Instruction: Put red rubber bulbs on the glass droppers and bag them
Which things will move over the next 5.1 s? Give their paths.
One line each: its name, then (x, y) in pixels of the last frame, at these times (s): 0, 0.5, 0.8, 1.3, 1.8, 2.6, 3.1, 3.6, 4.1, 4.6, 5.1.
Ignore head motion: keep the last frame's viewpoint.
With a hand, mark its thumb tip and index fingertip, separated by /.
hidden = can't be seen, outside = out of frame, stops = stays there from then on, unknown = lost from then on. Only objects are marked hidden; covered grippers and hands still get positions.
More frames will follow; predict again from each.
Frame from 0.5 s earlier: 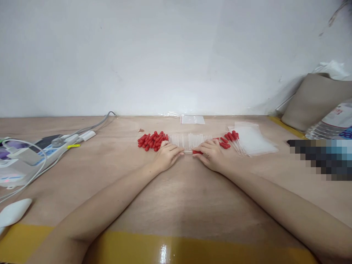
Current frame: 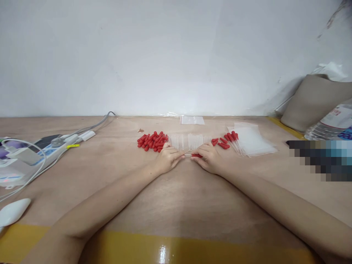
red rubber bulb: (196, 155) (199, 149) (213, 128) (236, 129) hidden hidden hidden hidden hidden hidden hidden
clear glass dropper tube: (186, 155) (189, 152) (208, 141) hidden hidden hidden hidden hidden hidden hidden hidden
red rubber bulb: (223, 141) (223, 141) (223, 141) (223, 141) (224, 139) (198, 148) (197, 153) (196, 154) stops
clear glass dropper tube: hidden hidden hidden hidden hidden (182, 143) (186, 152) stops
left hand: (185, 156)/(185, 155) (186, 156)/(187, 153) (182, 153)/(184, 146) (183, 153)/(184, 152) (179, 143)/(176, 143) (183, 139)/(183, 140) (180, 152)/(185, 150) (180, 154)/(185, 153) (180, 154)/(187, 154) (181, 154)/(187, 154) (185, 155)/(189, 153)
right hand: (193, 157)/(192, 157) (193, 152)/(193, 148) (212, 126)/(211, 121) (232, 130)/(234, 129) (221, 139)/(225, 143) (198, 150)/(194, 149) (194, 155)/(194, 154) (194, 155)/(190, 154) (195, 157)/(192, 157) (193, 157)/(192, 157) (191, 156)/(191, 156)

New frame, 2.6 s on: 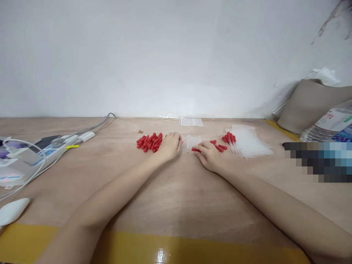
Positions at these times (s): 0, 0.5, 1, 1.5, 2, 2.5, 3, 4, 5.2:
red rubber bulb: (196, 150) (195, 154) (194, 155) (193, 157) (192, 156) (192, 155) (205, 134) hidden hidden
clear glass dropper tube: (180, 144) (185, 153) (185, 155) (185, 156) (185, 156) (185, 155) (193, 140) hidden hidden
red rubber bulb: (223, 147) (223, 147) (223, 147) (223, 147) (223, 147) (223, 147) (223, 144) (222, 141) (195, 151)
left hand: (182, 141)/(181, 142) (178, 154)/(184, 152) (178, 155)/(184, 154) (179, 156)/(186, 155) (180, 155)/(186, 155) (184, 156)/(188, 155) (182, 154)/(184, 145) (179, 149)/(178, 146) (180, 153)/(180, 152)
right hand: (196, 151)/(192, 150) (193, 156)/(192, 155) (192, 156)/(189, 155) (193, 158)/(190, 158) (191, 158)/(191, 158) (190, 158)/(189, 158) (203, 134)/(202, 132) (219, 145)/(225, 146) (195, 153)/(193, 152)

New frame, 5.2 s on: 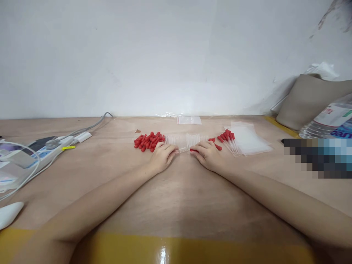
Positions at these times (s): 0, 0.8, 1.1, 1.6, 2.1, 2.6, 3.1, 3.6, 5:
red rubber bulb: (193, 150) (193, 154) (193, 155) (195, 156) (194, 154) (192, 156) (221, 127) (224, 129) hidden
clear glass dropper tube: (179, 150) (184, 154) (184, 155) (185, 156) (184, 154) (184, 156) (210, 133) hidden hidden
red rubber bulb: (218, 147) (218, 147) (218, 147) (218, 147) (218, 147) (218, 147) (218, 147) (218, 147) (209, 142)
left hand: (178, 152)/(178, 151) (180, 155)/(184, 153) (180, 156)/(185, 154) (182, 158)/(186, 155) (182, 156)/(182, 155) (184, 157)/(185, 157) (172, 144)/(175, 142) (176, 149)/(177, 150) (189, 134)/(184, 137)
right hand: (193, 151)/(191, 150) (191, 155)/(189, 155) (192, 157)/(191, 157) (192, 157)/(192, 158) (192, 157)/(191, 156) (189, 158)/(187, 157) (218, 123)/(218, 120) (222, 128)/(223, 130) (207, 143)/(210, 140)

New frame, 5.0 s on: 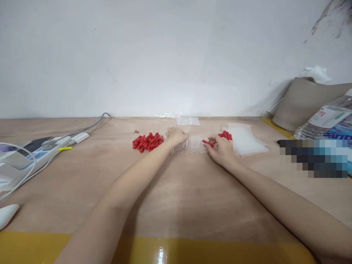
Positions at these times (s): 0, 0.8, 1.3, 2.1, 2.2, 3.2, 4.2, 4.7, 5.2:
red rubber bulb: (207, 143) (191, 150) (192, 154) (191, 156) (192, 155) (223, 131) hidden hidden hidden
clear glass dropper tube: (186, 136) (182, 150) (183, 154) (183, 156) (183, 156) hidden hidden hidden hidden
red rubber bulb: (209, 141) (209, 141) (209, 141) (209, 141) (209, 141) hidden (202, 147) (196, 148) (193, 150)
clear glass dropper tube: hidden hidden hidden hidden hidden hidden (189, 141) (184, 143) (184, 151)
left hand: (188, 135)/(183, 137) (178, 151)/(179, 151) (178, 156)/(182, 156) (182, 157)/(184, 158) (183, 157)/(185, 157) (179, 151)/(180, 149) (190, 141)/(183, 139) (179, 145)/(180, 145) (175, 152)/(181, 150)
right hand: (206, 144)/(209, 141) (191, 152)/(189, 152) (192, 155)/(189, 156) (189, 159)/(188, 158) (189, 158)/(187, 157) (221, 132)/(221, 127) (197, 148)/(199, 150) (197, 150)/(193, 148) (194, 153)/(189, 151)

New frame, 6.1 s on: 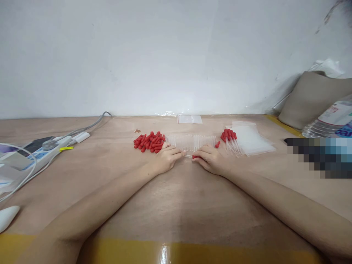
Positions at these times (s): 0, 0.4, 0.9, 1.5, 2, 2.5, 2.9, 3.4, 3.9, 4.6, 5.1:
red rubber bulb: (196, 156) (196, 156) (197, 155) (224, 123) (224, 134) hidden hidden hidden hidden hidden hidden
clear glass dropper tube: (187, 155) (187, 156) (187, 155) (221, 138) hidden hidden hidden hidden hidden hidden hidden
red rubber bulb: (217, 144) (217, 144) (217, 144) (217, 144) (217, 144) (217, 146) (217, 137) (209, 138) (196, 150) (196, 153) (197, 155)
clear glass dropper tube: hidden hidden hidden hidden hidden hidden hidden (192, 135) (186, 150) (187, 153) (186, 154)
left hand: (179, 154)/(186, 155) (180, 155)/(188, 155) (183, 155)/(189, 154) (183, 151)/(183, 146) (182, 151)/(182, 150) (184, 147)/(180, 147) (198, 140)/(192, 141) (191, 138)/(188, 139) (176, 150)/(183, 150) (177, 153)/(186, 153) (178, 153)/(186, 153)
right hand: (195, 158)/(192, 158) (194, 159)/(191, 158) (194, 156)/(192, 156) (219, 124)/(221, 121) (221, 135)/(221, 135) (216, 143)/(221, 147) (216, 136)/(219, 141) (205, 140)/(205, 138) (196, 152)/(192, 150) (195, 155)/(192, 155) (195, 157)/(193, 157)

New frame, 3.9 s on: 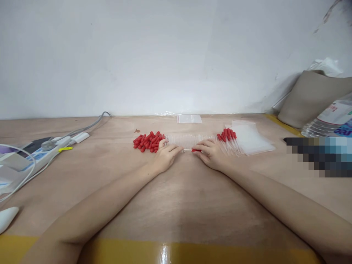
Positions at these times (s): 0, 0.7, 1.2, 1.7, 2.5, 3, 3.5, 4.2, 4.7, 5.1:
red rubber bulb: (196, 150) (196, 153) (197, 155) (197, 154) (196, 155) (195, 154) (213, 126) (220, 132) hidden hidden
clear glass dropper tube: (186, 150) (187, 153) (186, 154) (187, 154) (186, 155) (185, 155) (205, 139) hidden hidden hidden
left hand: (176, 150)/(183, 150) (177, 153)/(186, 152) (178, 153)/(186, 153) (180, 154)/(186, 153) (183, 156)/(185, 154) (184, 156)/(187, 154) (181, 152)/(185, 143) (180, 152)/(181, 149) (168, 145)/(165, 143) (158, 138)/(154, 137)
right hand: (195, 152)/(192, 150) (195, 155)/(192, 155) (195, 157)/(193, 157) (194, 157)/(193, 157) (192, 157)/(193, 157) (190, 156)/(190, 157) (209, 126)/(209, 121) (220, 134)/(221, 130) (215, 141)/(220, 145) (214, 143)/(217, 145)

